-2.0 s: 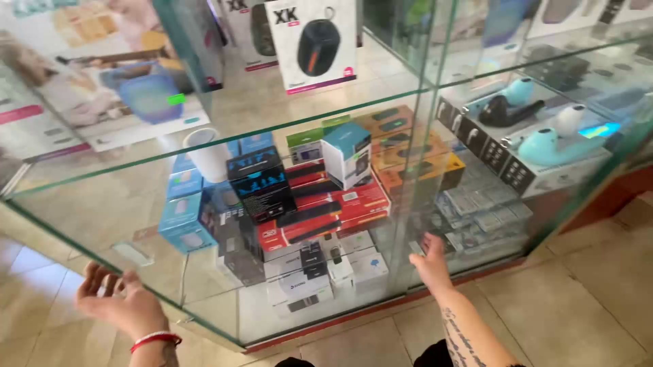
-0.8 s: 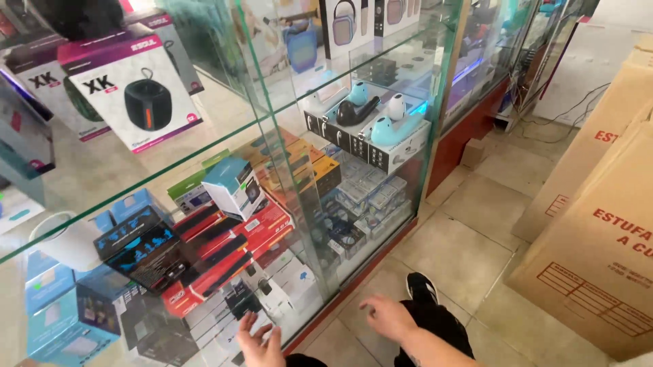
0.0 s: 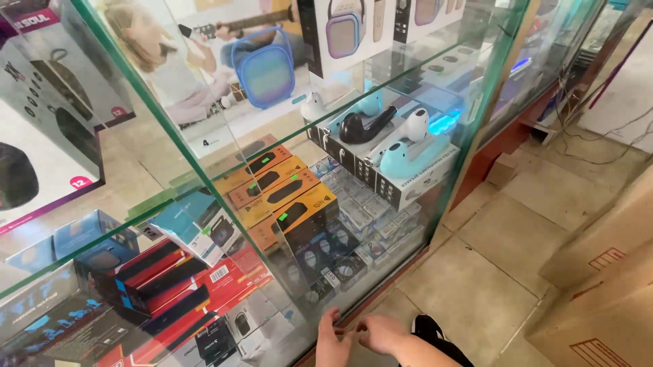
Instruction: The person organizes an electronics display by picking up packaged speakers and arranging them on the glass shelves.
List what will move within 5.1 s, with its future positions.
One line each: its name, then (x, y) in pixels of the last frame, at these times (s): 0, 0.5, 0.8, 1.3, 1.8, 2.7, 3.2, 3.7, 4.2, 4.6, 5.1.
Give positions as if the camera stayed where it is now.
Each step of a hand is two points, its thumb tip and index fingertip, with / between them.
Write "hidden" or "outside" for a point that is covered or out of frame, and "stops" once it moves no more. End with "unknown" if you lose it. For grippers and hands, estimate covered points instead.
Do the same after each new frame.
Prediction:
sliding glass cabinet door: (342, 158) (342, 158) (342, 158) (342, 158) (342, 158) (350, 142) (351, 155) (320, 173) (273, 194) (235, 213) (199, 238)
left hand: (350, 334)/(338, 309) (342, 316)/(339, 289) (339, 308)/(338, 297) (318, 322)/(315, 305) (320, 319)/(315, 304) (348, 312)/(322, 281) (349, 312)/(320, 283) (352, 314)/(330, 282) stops
right hand: (362, 337)/(358, 331) (355, 307)/(352, 312) (353, 309)/(352, 311) (373, 307)/(367, 305) (395, 300)/(388, 298) (466, 113)/(476, 107) (461, 118)/(471, 113) (418, 151)/(428, 144) (390, 190)/(388, 170) (357, 223)/(349, 193) (334, 246)/(318, 215)

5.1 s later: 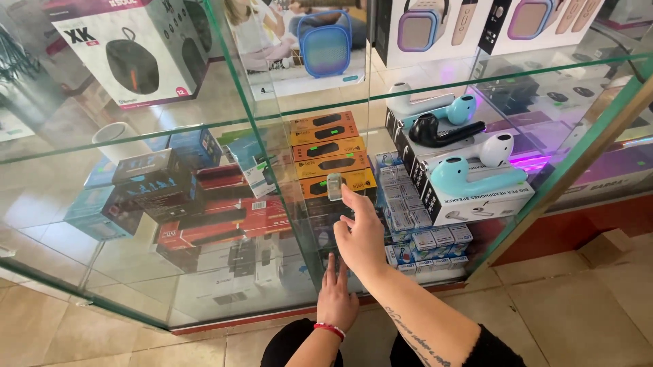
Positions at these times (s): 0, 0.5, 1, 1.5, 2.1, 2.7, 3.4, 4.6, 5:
sliding glass cabinet door: (250, 168) (226, 171) (224, 170) (222, 171) (253, 193) stops
left hand: (348, 294)/(345, 258) (348, 290)/(341, 258) (353, 284)/(343, 258) (351, 288)/(341, 259) (356, 302)/(350, 268) (391, 300)/(383, 274) (389, 317)/(384, 286) (376, 332)/(372, 300) (374, 333)/(370, 301)
right hand: (344, 220)/(342, 188) (324, 225)/(319, 191) (320, 226)/(316, 191) (324, 244)/(319, 211) (394, 314)/(380, 292) outside outside unknown

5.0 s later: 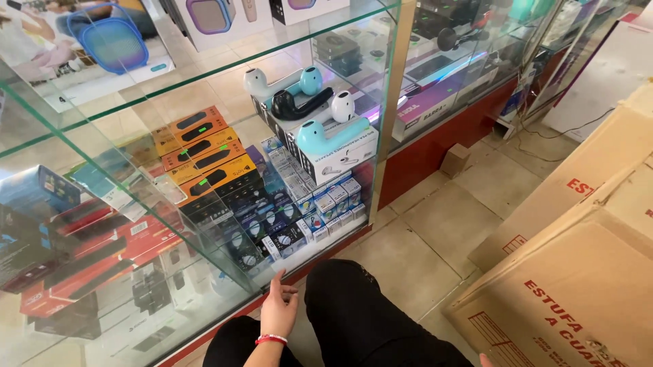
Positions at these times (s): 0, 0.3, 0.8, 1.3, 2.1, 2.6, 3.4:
smartphone in pink case: hidden hidden outside (532, 306) (513, 299) (508, 296) (503, 294)
left hand: (294, 294)/(283, 270) (295, 295)/(286, 270) (296, 296)/(288, 272) (298, 298)/(290, 275) (300, 297)/(294, 275) stops

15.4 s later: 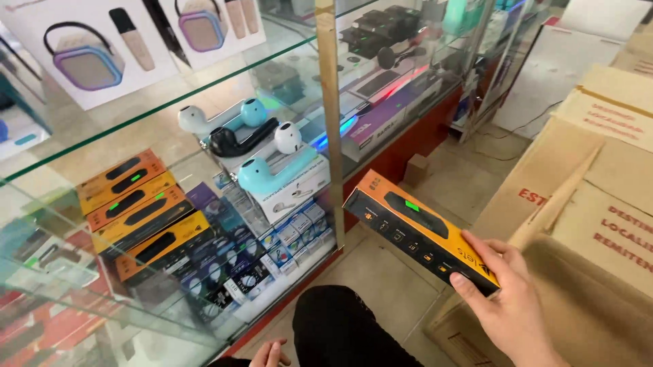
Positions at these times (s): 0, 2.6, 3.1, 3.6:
orange and black speaker box: (420, 230) hidden hidden (186, 265)
light blue earbud-shaped speaker: (271, 176) (602, 73) (649, 120) hidden
right hand: (458, 277)/(467, 237) (610, 122)/(619, 107) outside (442, 162)/(442, 134)

